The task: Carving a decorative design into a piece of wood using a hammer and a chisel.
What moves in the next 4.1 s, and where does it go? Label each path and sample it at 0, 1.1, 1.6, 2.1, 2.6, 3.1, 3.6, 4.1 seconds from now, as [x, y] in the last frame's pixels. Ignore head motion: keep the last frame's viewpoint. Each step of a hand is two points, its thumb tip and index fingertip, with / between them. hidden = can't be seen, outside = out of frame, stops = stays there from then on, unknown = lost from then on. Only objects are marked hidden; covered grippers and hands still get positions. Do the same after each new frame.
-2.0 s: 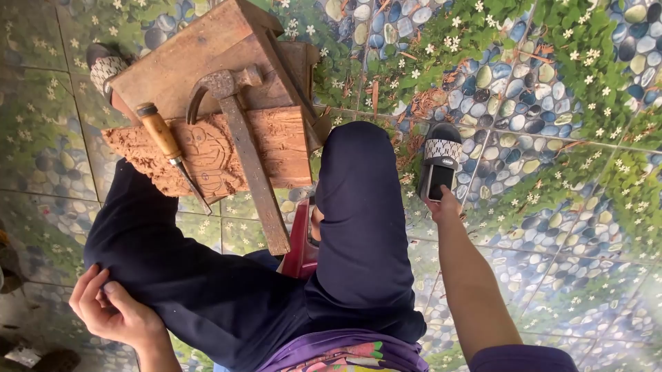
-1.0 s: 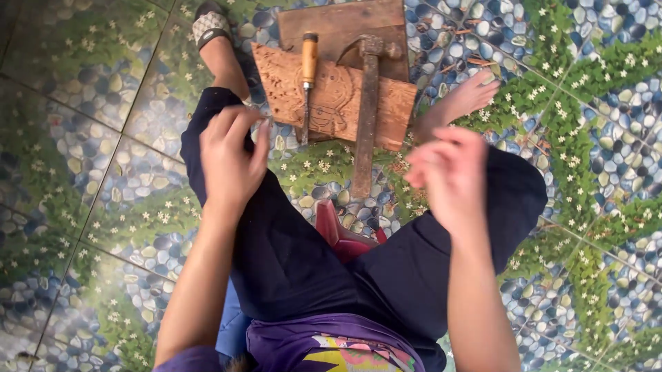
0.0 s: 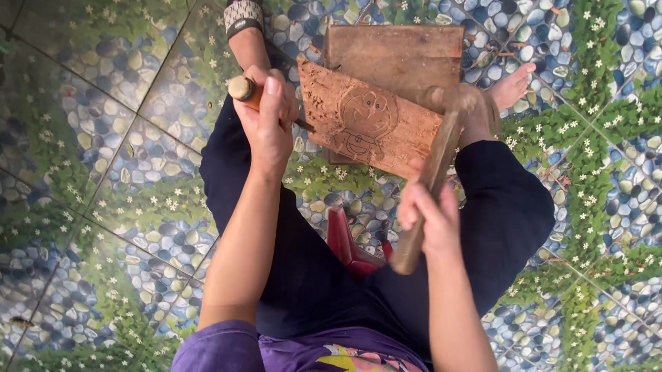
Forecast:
claw hammer with wooden handle: [437, 165] [414, 187] [465, 232] [487, 244] [570, 198] [591, 202] [580, 269] outside
chisel with orange handle: [267, 103] [372, 130] [370, 131] [364, 126] [358, 124] [372, 123] [376, 134] [363, 146]
carved wooden plank: [370, 122] [370, 122] [370, 122] [370, 122] [360, 120] [372, 123] [374, 106] [374, 106]
left hand: [278, 80]/[272, 97] [412, 121]/[393, 131] [407, 130]/[393, 134] [396, 113]/[386, 130] [389, 174]/[405, 93] [406, 156]/[417, 100] [399, 141]/[388, 138] [402, 136]/[364, 153]
right hand: [413, 188]/[410, 164] [391, 203]/[389, 215] [404, 249]/[408, 254] [418, 254]/[427, 262] [524, 224]/[510, 233] [555, 222]/[530, 230] [559, 281]/[523, 277] outside

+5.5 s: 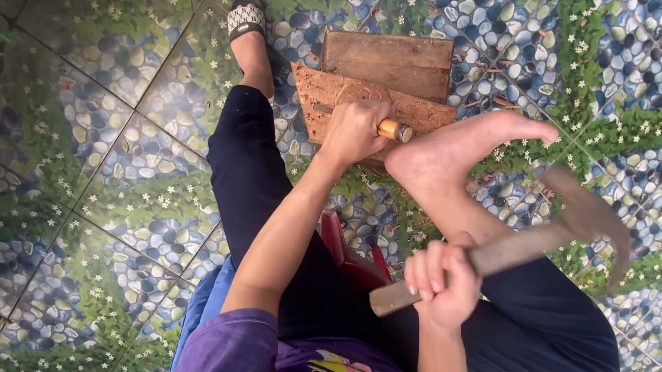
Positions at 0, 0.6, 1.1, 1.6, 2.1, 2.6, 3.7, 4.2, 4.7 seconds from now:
claw hammer with wooden handle: [522, 246] [521, 266] [414, 197] [410, 203] [408, 195] [514, 225] [499, 229] [481, 221] [480, 218]
chisel with orange handle: [366, 122] [364, 120] [358, 116] [359, 117] [356, 117] [194, 70] [249, 78] [220, 62] [224, 48]
left hand: [379, 124]/[378, 125] [376, 127]/[375, 123] [376, 120]/[375, 118] [372, 123]/[372, 121] [382, 126]/[370, 121] [192, 36]/[198, 72] [251, 44]/[260, 78] [209, 29]/[221, 61] [224, 17]/[235, 47]
right hand: [450, 249]/[449, 270] [466, 248]/[446, 277] [372, 227]/[370, 221] [366, 225]/[375, 247] [368, 215]/[370, 232] [471, 225]/[461, 245] [445, 239]/[439, 256] [426, 237]/[424, 255] [424, 234]/[421, 251]

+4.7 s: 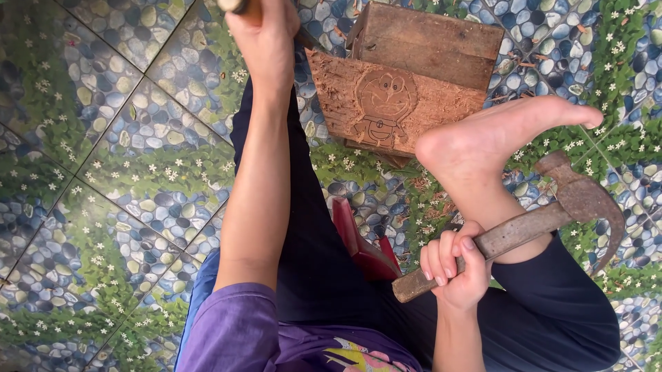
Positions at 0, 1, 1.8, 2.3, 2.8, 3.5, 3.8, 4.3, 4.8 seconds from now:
claw hammer with wooden handle: [528, 227] outside [580, 268] [563, 272] [489, 259] [514, 263] [521, 264] [462, 231] [481, 236]
chisel with orange handle: [269, 19] [298, 69] [383, 118] [378, 113] [375, 109] [377, 120] [370, 117] [371, 111] [367, 111]
carved wooden plank: [393, 105] [406, 119] stops
left hand: outside/[280, 18] [340, 66]/[321, 62] [412, 125]/[402, 127] [392, 122]/[389, 125] [403, 118]/[391, 121] [400, 132]/[401, 134] [387, 129]/[391, 132] [402, 122]/[390, 122] [393, 117]/[385, 125]
right hand: [463, 238]/[457, 255] [526, 365]/outside [505, 272]/[490, 288] [478, 273]/[469, 287] [407, 242]/[406, 250] [430, 245]/[430, 259] [432, 250]/[432, 266] [396, 221]/[395, 236] [410, 221]/[405, 242]

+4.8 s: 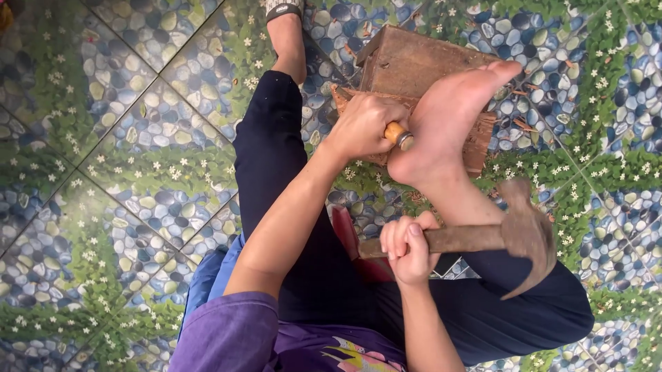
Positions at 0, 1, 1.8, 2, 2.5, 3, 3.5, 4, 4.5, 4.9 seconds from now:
claw hammer with wooden handle: [478, 239] [487, 256] [438, 221] [419, 202] [421, 201] [459, 243] [457, 253] [487, 289] [435, 234] [464, 270]
chisel with orange handle: [378, 121] [376, 126] [373, 122] [375, 121] [364, 115] [372, 132] [373, 133] [375, 133] [373, 127] [369, 128]
left hand: [401, 128]/[393, 134] [392, 140]/[394, 140] [400, 130]/[388, 135] [398, 126]/[390, 133] [381, 121]/[376, 126] [397, 146]/[389, 145] [383, 143]/[387, 144] [391, 147]/[395, 149] [400, 134]/[386, 142] [391, 132]/[381, 141]
right hand: [414, 223]/[408, 243] [418, 247]/[419, 261] [387, 221]/[385, 249] [386, 213]/[386, 242] [382, 212]/[381, 238] [401, 240]/[397, 262] [394, 243]/[398, 258] [412, 261]/[412, 274] [384, 231]/[377, 251] [401, 243]/[395, 259]

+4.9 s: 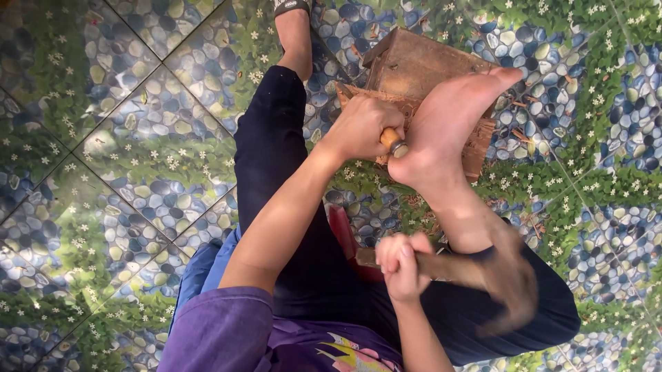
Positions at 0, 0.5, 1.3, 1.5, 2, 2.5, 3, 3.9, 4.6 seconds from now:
claw hammer with wooden handle: [465, 271] [480, 263] [432, 254] [447, 272] [422, 225] [467, 280] [469, 260] [456, 267] [469, 261]
chisel with orange handle: [378, 126] [380, 133] [377, 134] [375, 132] [376, 122] [383, 128] [380, 119] [390, 130] [393, 123]
left hand: [399, 131]/[389, 140] [393, 146]/[395, 150] [397, 150]/[384, 150] [397, 142]/[382, 147] [393, 131]/[382, 135] [389, 140]/[399, 144] [396, 122]/[391, 135] [411, 149]/[397, 147] [412, 137]/[399, 139]
right hand: [404, 242]/[396, 257] [416, 257]/[419, 269] [385, 239]/[385, 261] [395, 251]/[396, 271] [381, 224]/[381, 247] [406, 257]/[410, 272] [404, 229]/[400, 248] [395, 236]/[391, 256] [410, 246]/[402, 264]

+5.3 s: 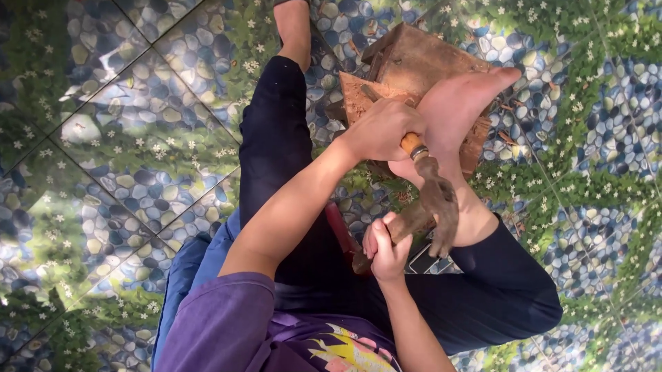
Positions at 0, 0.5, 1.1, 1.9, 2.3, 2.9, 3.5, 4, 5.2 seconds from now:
claw hammer with wooden handle: [418, 215] [439, 230] [465, 262] [417, 220] [427, 227] [467, 262] [423, 210] [435, 221] [424, 206]
left hand: [418, 144]/[403, 144] [420, 141]/[404, 139] [405, 138]/[405, 146] [413, 138]/[399, 138] [415, 141]/[400, 139] [414, 138]/[400, 137] [418, 139]/[404, 137] [416, 138]/[401, 136] [411, 142]/[399, 140]
right hand: [378, 223]/[379, 233] [388, 222]/[383, 249] [406, 236]/[402, 253] [380, 216]/[378, 242] [383, 219]/[379, 241] [407, 224]/[400, 247] [386, 219]/[390, 244] [393, 217]/[393, 241] [387, 213]/[386, 242]

